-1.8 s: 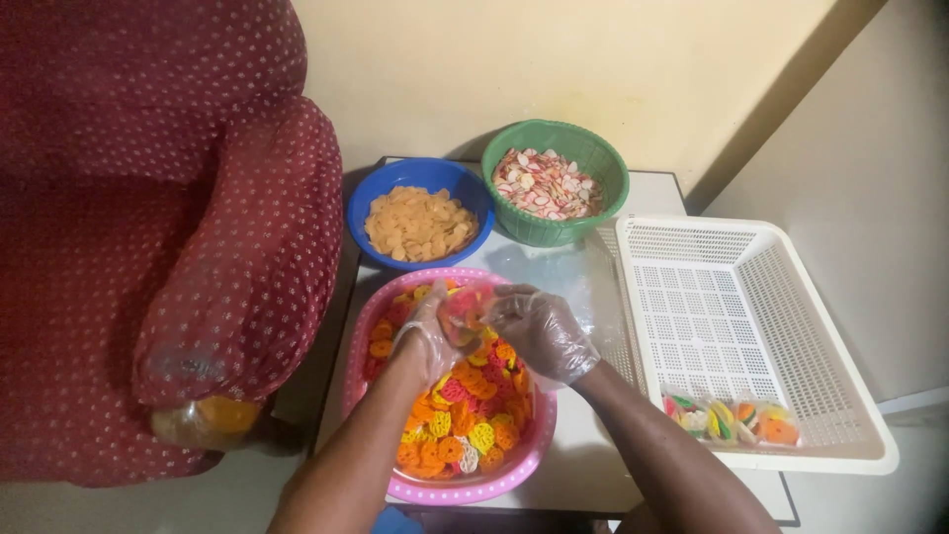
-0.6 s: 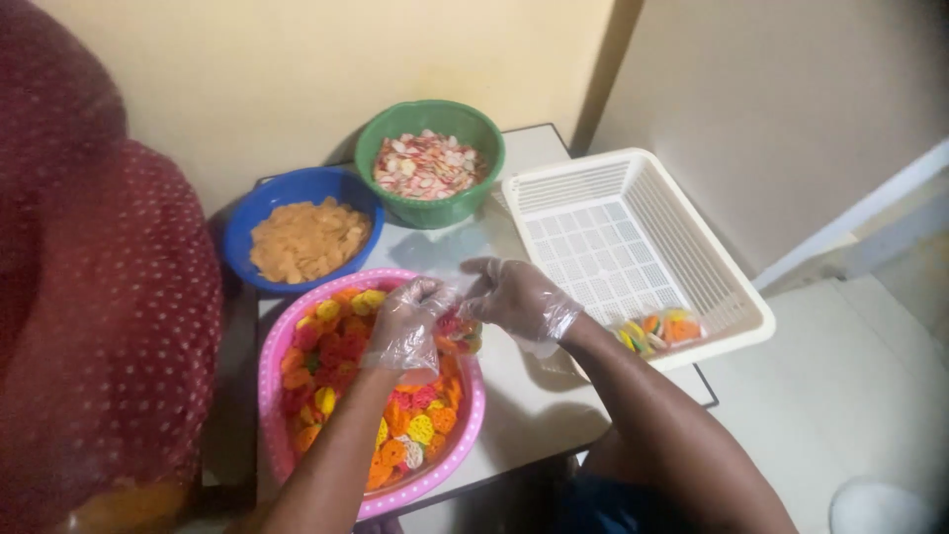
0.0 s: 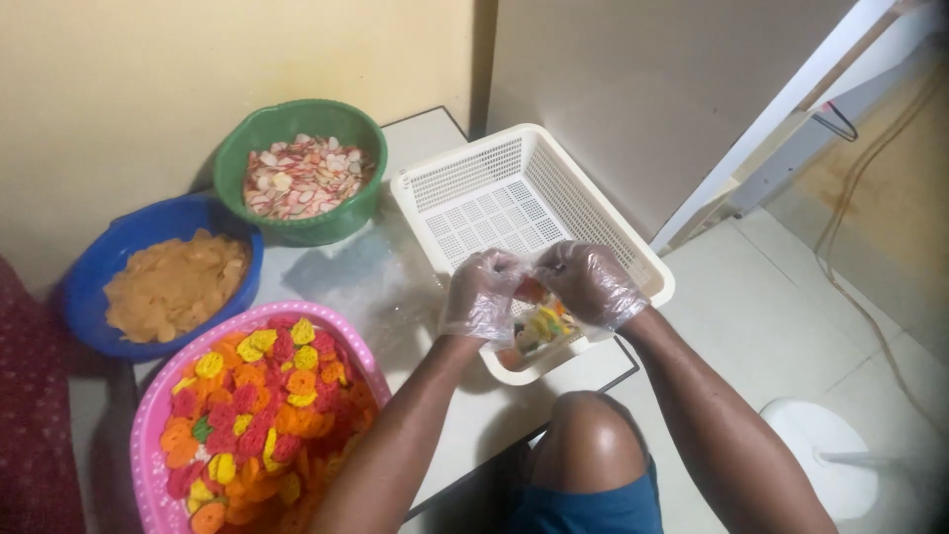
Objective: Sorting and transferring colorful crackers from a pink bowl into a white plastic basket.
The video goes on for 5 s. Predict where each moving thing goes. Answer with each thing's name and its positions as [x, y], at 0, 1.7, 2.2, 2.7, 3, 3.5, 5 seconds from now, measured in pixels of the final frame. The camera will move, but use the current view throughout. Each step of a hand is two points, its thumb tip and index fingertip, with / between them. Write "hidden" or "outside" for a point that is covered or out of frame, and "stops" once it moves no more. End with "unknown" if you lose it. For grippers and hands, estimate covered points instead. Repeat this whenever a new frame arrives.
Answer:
clear plastic packet filled with colorful crackers: [531, 291] [600, 288] [606, 297] stops
small clear plastic bag: hidden hidden hidden hidden hidden [378, 284] [359, 266]
left hand: [529, 268]/[524, 270] [563, 289]/[571, 287] [601, 287]/[594, 285] [598, 277]/[590, 275] [546, 259]/[544, 254] [346, 312]/[345, 299] [254, 349]/[254, 346]
right hand: [535, 275]/[532, 271] [618, 276]/[610, 295] [608, 281]/[599, 293] [605, 280]/[602, 261] [612, 244]/[622, 228] [448, 272]/[440, 260] [379, 270]/[374, 264]

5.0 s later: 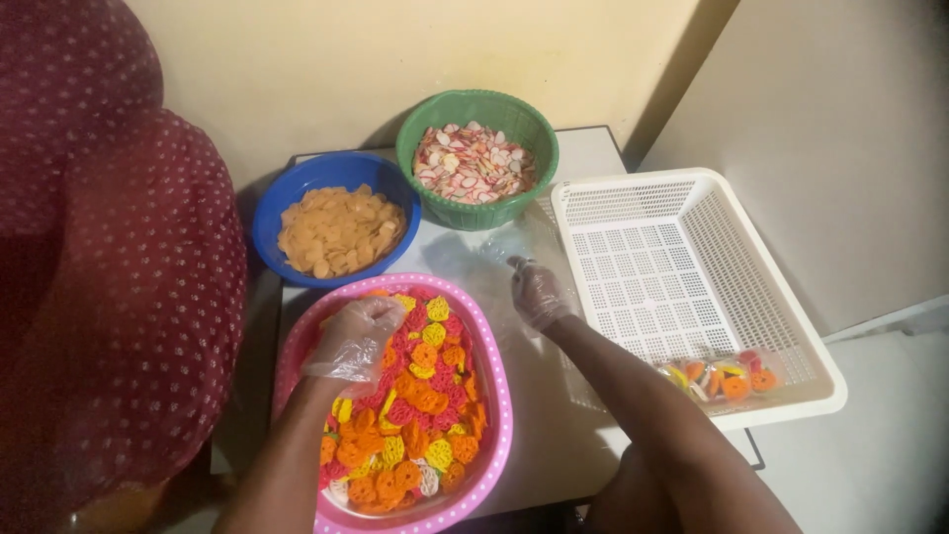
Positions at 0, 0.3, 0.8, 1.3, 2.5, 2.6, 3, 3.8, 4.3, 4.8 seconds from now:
small clear plastic bag: [500, 261] [505, 263] [498, 269] [409, 314] [433, 313] [435, 313] [425, 317] [419, 310] stops
left hand: [409, 313]/[404, 309] [405, 315]/[403, 310] [406, 315]/[402, 313] [379, 279]/[375, 275] [432, 305]/[418, 303] [433, 306]/[423, 302] [427, 321]/[418, 319] [387, 274]/[383, 275] [388, 281]/[386, 278] [399, 284]/[390, 285]
right hand: [512, 270]/[508, 262] [522, 251]/[523, 251] [519, 255]/[507, 251] [438, 320]/[436, 327] [453, 288]/[447, 286] [457, 281]/[450, 281] [438, 308]/[430, 303] [458, 297]/[442, 299] [447, 299]/[424, 296] [442, 301]/[442, 312]

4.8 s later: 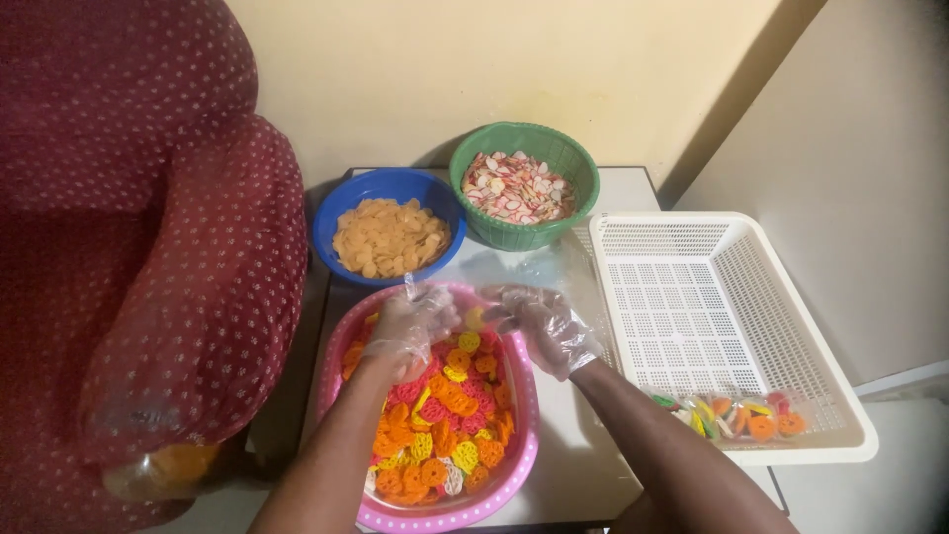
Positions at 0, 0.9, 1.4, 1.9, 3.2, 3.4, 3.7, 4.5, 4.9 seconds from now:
small clear plastic bag: [464, 306] [458, 308] [448, 310] [453, 307] [389, 306] [384, 315] [395, 308] [402, 310] [422, 314]
orange wheel cracker: hidden hidden hidden hidden hidden hidden hidden [462, 365] [479, 300]
left hand: [446, 288]/[437, 288] [441, 280]/[435, 283] [434, 273]/[425, 271] [447, 284]/[442, 281] [359, 270]/[366, 284] [357, 278]/[361, 294] [376, 280]/[377, 289] [375, 283]/[375, 290] [386, 288]/[387, 295]
right hand: [486, 306]/[485, 316] [483, 314]/[477, 312] [476, 324]/[475, 326] [463, 323]/[468, 327] [448, 352]/[444, 345] [447, 405]/[439, 395] [437, 422]/[442, 394] [452, 376]/[462, 377] [484, 306]/[479, 296]

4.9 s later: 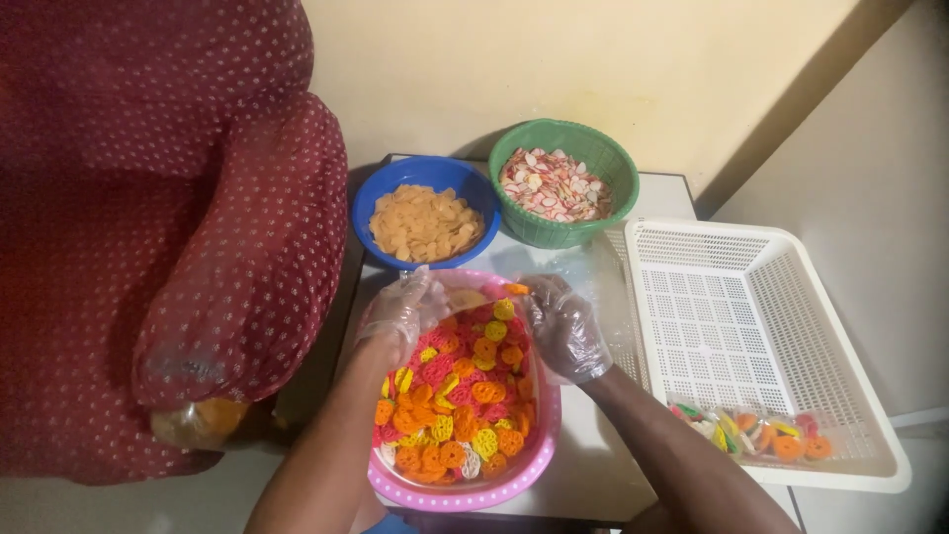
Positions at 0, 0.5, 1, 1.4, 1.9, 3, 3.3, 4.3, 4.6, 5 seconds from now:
small clear plastic bag: [458, 298] [469, 314] [474, 320] [471, 321] [465, 318] [442, 307] [441, 307] [444, 309] [448, 307] [457, 310]
orange wheel cracker: [516, 289] [489, 322] [480, 323] [453, 338] [448, 332] [426, 321] [427, 322] [428, 324] [430, 322] [435, 328]
red wheel cracker: hidden hidden hidden hidden hidden hidden hidden hidden [489, 344] [517, 290]
left hand: [426, 268]/[426, 276] [460, 284]/[453, 283] [469, 284]/[477, 289] [449, 285]/[450, 291] [450, 284]/[451, 296] [415, 269]/[421, 288] [411, 275]/[426, 295] [410, 280]/[417, 288] [408, 282]/[413, 292] [416, 284]/[426, 289]
right hand: [521, 295]/[516, 285] [496, 322]/[488, 301] [506, 325]/[495, 325] [505, 321]/[497, 314] [509, 319]/[511, 278] [481, 421]/[489, 392] [482, 418]/[496, 398] [503, 411]/[511, 402] [490, 350]/[491, 345] [513, 297]/[521, 291]

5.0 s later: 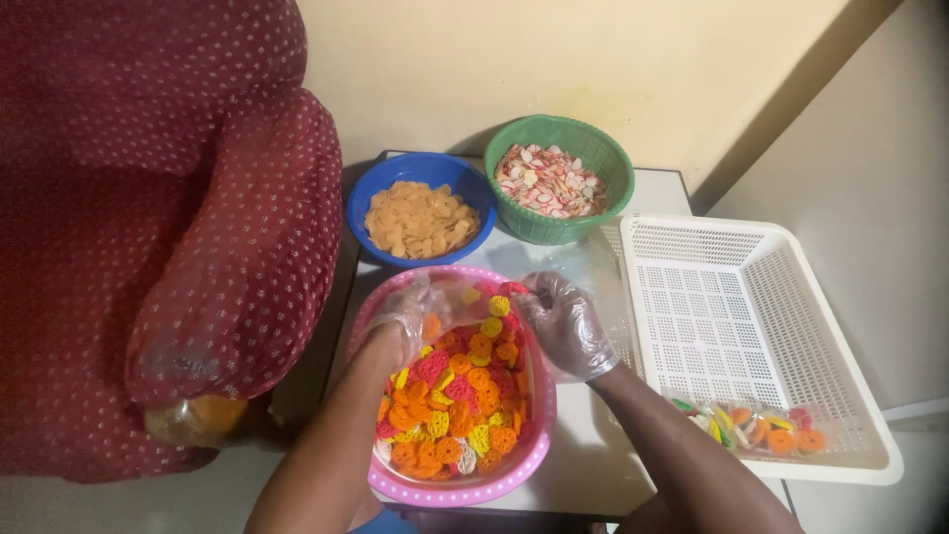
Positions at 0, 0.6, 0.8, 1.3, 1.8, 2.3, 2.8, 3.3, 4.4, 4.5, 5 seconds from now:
small clear plastic bag: [454, 309] [466, 322] [468, 326] [473, 326] [478, 325] [467, 315] [436, 301] [440, 301] stops
orange wheel cracker: [432, 326] [449, 338] [454, 342] [462, 341] [467, 333] [460, 325] [428, 310] [433, 312] [438, 316] [437, 315] [433, 308]
red wheel cracker: [513, 288] [486, 312] [470, 318] [461, 320] [463, 320] [448, 315] [420, 307] [426, 309] [431, 313] [430, 313] [422, 307]
yellow lattice cracker: hidden hidden hidden hidden hidden hidden [444, 379] [444, 379] [439, 380] [441, 370] [493, 301]
left hand: [412, 283]/[422, 287] [459, 285]/[463, 297] [460, 292]/[473, 304] [473, 294]/[488, 314] [462, 275]/[484, 306] [457, 263]/[488, 286] [414, 258]/[412, 277] [410, 251]/[432, 298] [417, 266]/[429, 291] [413, 268]/[423, 290] [397, 269]/[404, 284]
right hand: [508, 295]/[516, 289] [503, 319]/[495, 306] [496, 316]/[497, 314] [498, 307]/[498, 275] [511, 299]/[517, 265] [523, 282]/[528, 259] [498, 356]/[492, 350] [450, 384]/[441, 372] [435, 389]/[441, 375] [437, 376]/[445, 368] [493, 313]/[499, 313]

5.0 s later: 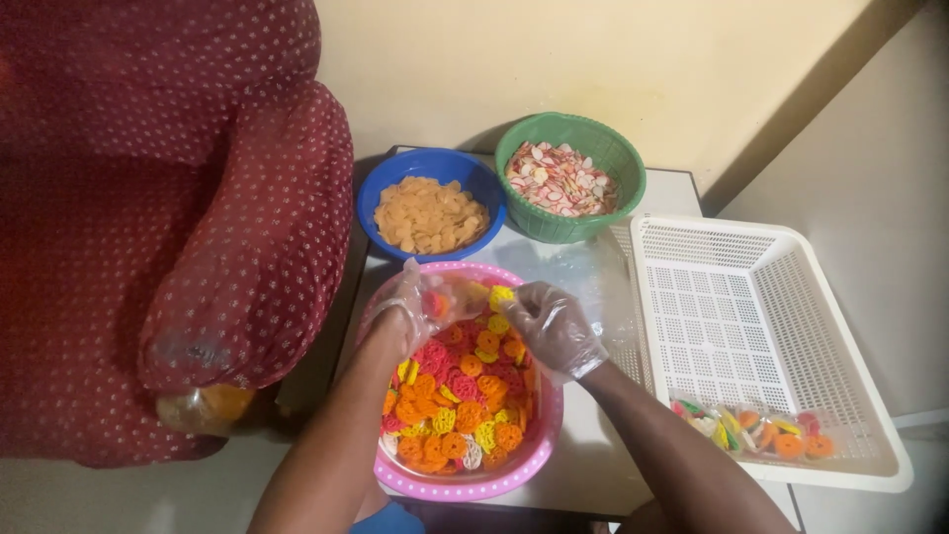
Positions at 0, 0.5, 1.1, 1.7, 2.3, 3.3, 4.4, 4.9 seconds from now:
small clear plastic bag: [452, 301] [465, 307] [472, 319] [473, 330] [473, 317] [431, 298] [445, 300] [445, 299]
orange wheel cracker: [440, 304] [451, 314] hidden hidden [468, 327] [428, 305] [438, 310] [438, 310]
yellow lattice cracker: [501, 298] [504, 303] [482, 316] [465, 319] [458, 312] [416, 294] [428, 298] [426, 299]
left hand: [406, 264]/[412, 279] [421, 270]/[431, 284] [456, 273]/[472, 294] [466, 279]/[469, 301] [460, 273]/[450, 297] [408, 258]/[413, 276] [419, 268]/[412, 281] [420, 260]/[412, 278]
right hand: [501, 310]/[507, 310] [501, 294]/[509, 304] [482, 317]/[484, 319] [488, 342]/[480, 329] [509, 288]/[495, 290] [478, 337]/[478, 301] [466, 346]/[468, 321] [481, 321]/[477, 311]

